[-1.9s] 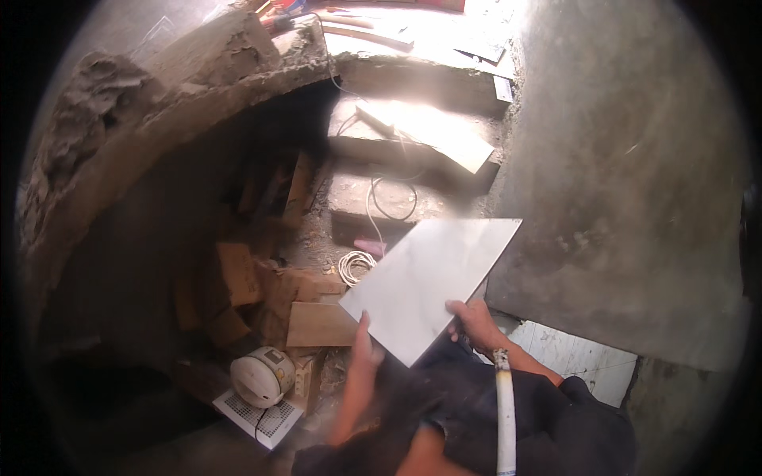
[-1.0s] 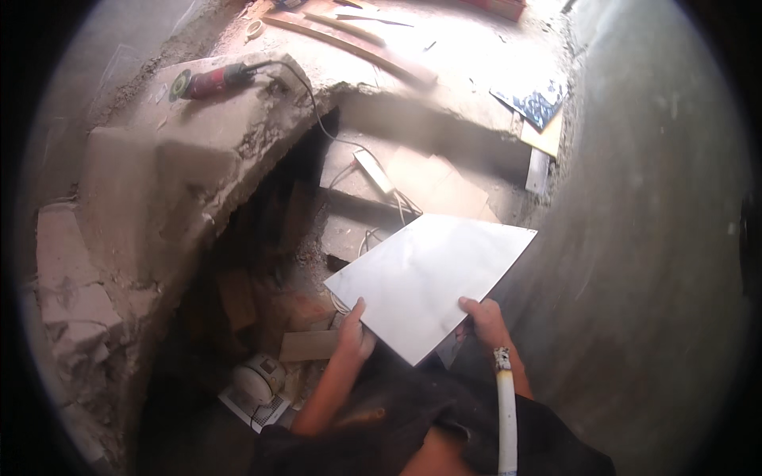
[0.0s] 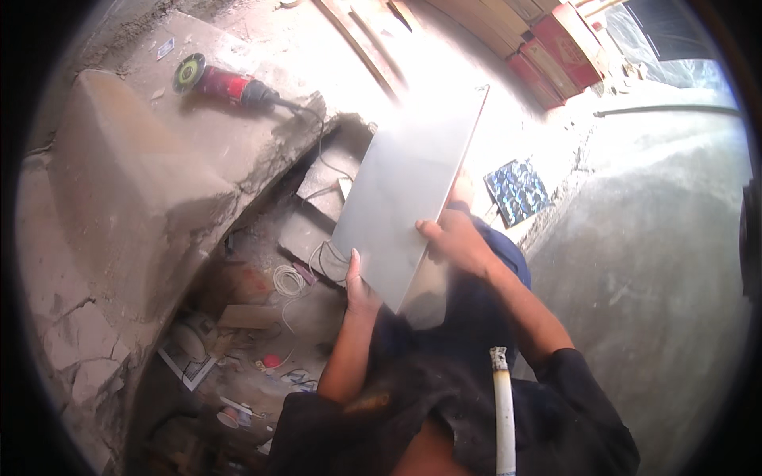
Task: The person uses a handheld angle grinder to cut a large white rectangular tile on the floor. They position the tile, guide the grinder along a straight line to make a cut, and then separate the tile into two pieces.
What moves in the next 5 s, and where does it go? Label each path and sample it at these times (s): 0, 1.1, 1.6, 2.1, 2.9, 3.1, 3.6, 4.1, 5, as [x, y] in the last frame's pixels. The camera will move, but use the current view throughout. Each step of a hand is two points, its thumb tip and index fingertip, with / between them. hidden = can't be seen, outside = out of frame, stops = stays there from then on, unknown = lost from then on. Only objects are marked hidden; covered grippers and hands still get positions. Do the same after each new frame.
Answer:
large white marble-pattern tile: [407, 196] [400, 172] [408, 184] [413, 179] [423, 170] [414, 178] [424, 131] [415, 107] [396, 69]
wide pale tile offcut strip: hidden [388, 42] [449, 41] [445, 33] stops
narrow white tile offcut strip: [417, 49] [417, 49] [417, 49] [421, 44] [441, 83] stops
left hand: [353, 251]/[379, 238] [341, 259]/[370, 240] [340, 262]/[364, 253] [352, 260]/[372, 251] [377, 248]/[399, 239] [380, 252]/[399, 244] [431, 192]/[443, 193] [461, 154]/[476, 167] [445, 92]/[461, 113]
right hand: [422, 222]/[422, 235] [395, 78]/[403, 77] [469, 66]/[470, 65] [422, 57]/[432, 47] [503, 141]/[492, 144] [491, 150]/[483, 152] [502, 103]/[497, 100] [466, 57]/[468, 64] [473, 87]/[475, 92]

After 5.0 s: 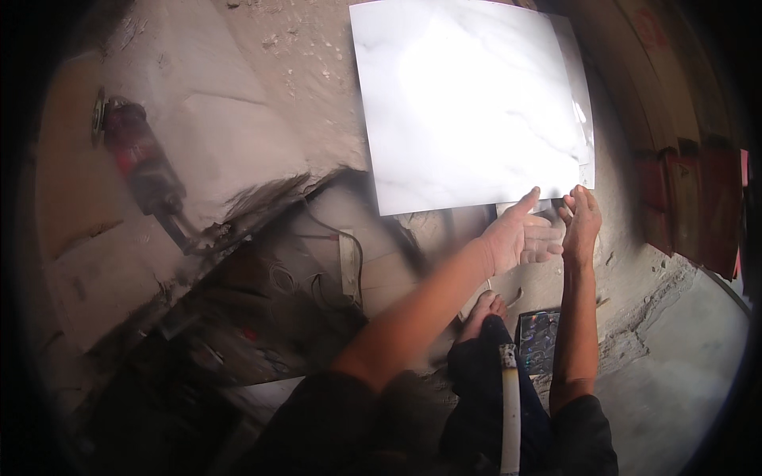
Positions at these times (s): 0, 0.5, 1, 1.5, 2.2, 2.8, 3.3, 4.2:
red angle grinder: [137, 152] [137, 152] [137, 152] [137, 152] [119, 203] [367, 202] [376, 116] [377, 51]
left hand: [534, 189]/[543, 221] [369, 164]/[375, 159] [378, 171]/[401, 172] [344, 261]/[350, 229] [239, 406]/[211, 367] [400, 292]/[380, 254] [404, 213]/[411, 139] [393, 203]/[351, 162]
right hand: [581, 187]/[578, 186] [578, 155]/[583, 153] [574, 154]/[584, 151] [541, 143]/[566, 124] [127, 244]/[172, 191] [360, 259]/[385, 206] [371, 144]/[386, 129] [365, 88]/[397, 66]

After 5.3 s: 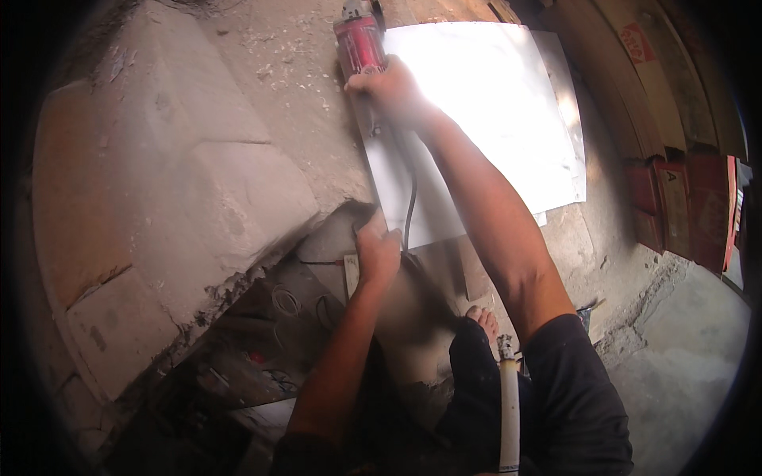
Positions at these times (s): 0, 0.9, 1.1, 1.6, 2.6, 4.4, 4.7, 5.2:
red angle grinder: [363, 57] [369, 85] [372, 96] [378, 114] [390, 154] [397, 189] [401, 201] [405, 217]
left hand: [395, 231]/[398, 213] [395, 231]/[397, 205] [396, 232]/[396, 205] [398, 229]/[392, 205] [388, 227]/[393, 201] [269, 184]/[247, 126] [269, 179]/[259, 126] [268, 178]/[260, 123]
right hand: [350, 83]/[374, 72] [357, 121]/[379, 102] [363, 133]/[384, 107] [366, 153]/[393, 132] [385, 199]/[404, 167] [391, 236]/[410, 195] [397, 249]/[416, 205] [402, 264]/[422, 217]

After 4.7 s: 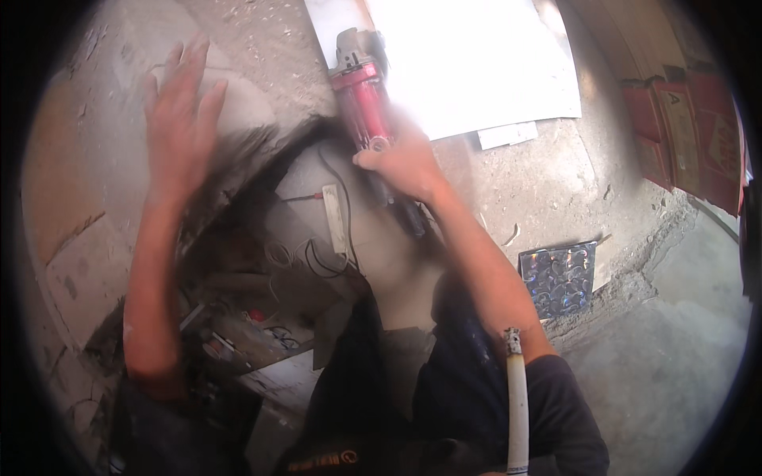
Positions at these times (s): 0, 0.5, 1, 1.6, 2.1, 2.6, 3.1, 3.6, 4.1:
red angle grinder: [366, 109] [371, 125] [374, 125] [378, 145] [389, 160] [397, 170] [381, 175] [542, 389] [555, 364]
left hand: [212, 86]/[204, 41] [211, 84]/[204, 38] [216, 84]/[204, 37] [214, 84]/[204, 42] [209, 77]/[198, 41] [225, 75]/[208, 38] [232, 77]/[213, 39] [244, 78]/[234, 43] [244, 83]/[240, 53]
right hand: [361, 156]/[384, 115] [368, 174]/[392, 127] [369, 176]/[391, 129] [376, 195]/[398, 144] [382, 211]/[399, 162] [387, 219]/[405, 171] [377, 237]/[400, 172] [441, 458]/[505, 364] [421, 453]/[511, 337]

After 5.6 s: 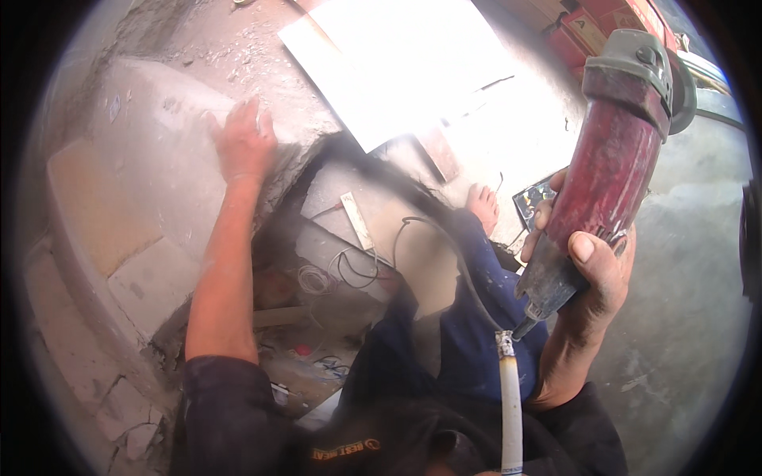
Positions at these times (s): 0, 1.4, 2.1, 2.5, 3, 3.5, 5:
red angle grinder: [607, 167] [402, 51] [301, 40] [304, 38] [304, 36] [310, 46] [327, 66]
left hand: [264, 115]/[254, 97] [262, 130]/[254, 107] [264, 133]/[256, 111] [262, 130]/[254, 108] [263, 129]/[255, 102] stops
right hand: [587, 228]/[563, 174] [392, 96]/[409, 55] [306, 67]/[313, 47] [305, 63]/[313, 47] [307, 60]/[312, 53] [312, 73]/[319, 59] [327, 93]/[334, 78]

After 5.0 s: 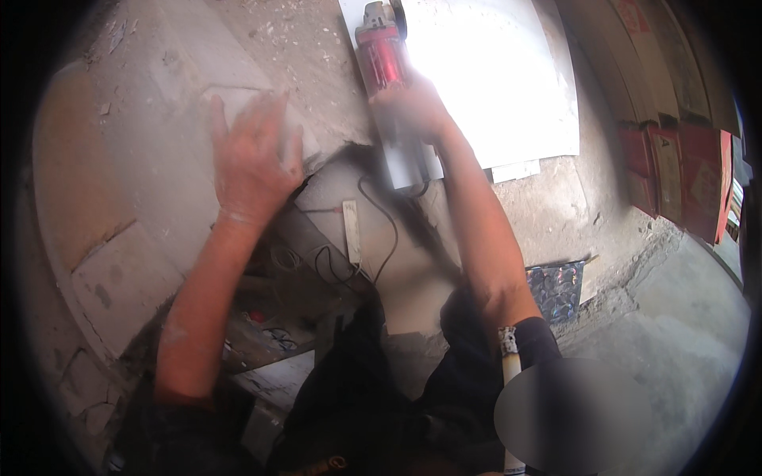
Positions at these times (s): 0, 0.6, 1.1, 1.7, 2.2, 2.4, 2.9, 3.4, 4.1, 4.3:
red angle grinder: [385, 64] [386, 76] [392, 92] [399, 108] [403, 127] [405, 133] [408, 159] [413, 169] [416, 182] [416, 185]
left hand: [289, 129]/[285, 87] [288, 126]/[283, 85] [287, 124]/[281, 85] [286, 122]/[281, 84] [285, 120]/[281, 83] [284, 119]/[280, 82] [278, 121]/[275, 84] [277, 119]/[275, 82] [280, 115]/[276, 78] [281, 113]/[276, 75]
right hand: [375, 100]/[386, 79] [378, 116]/[393, 94] [385, 134]/[397, 110] [394, 155]/[404, 126] [396, 175]/[409, 141] [398, 179]/[412, 144] [401, 208]/[417, 169] [406, 217]/[419, 177] [410, 228]/[421, 192] [410, 231]/[421, 194]

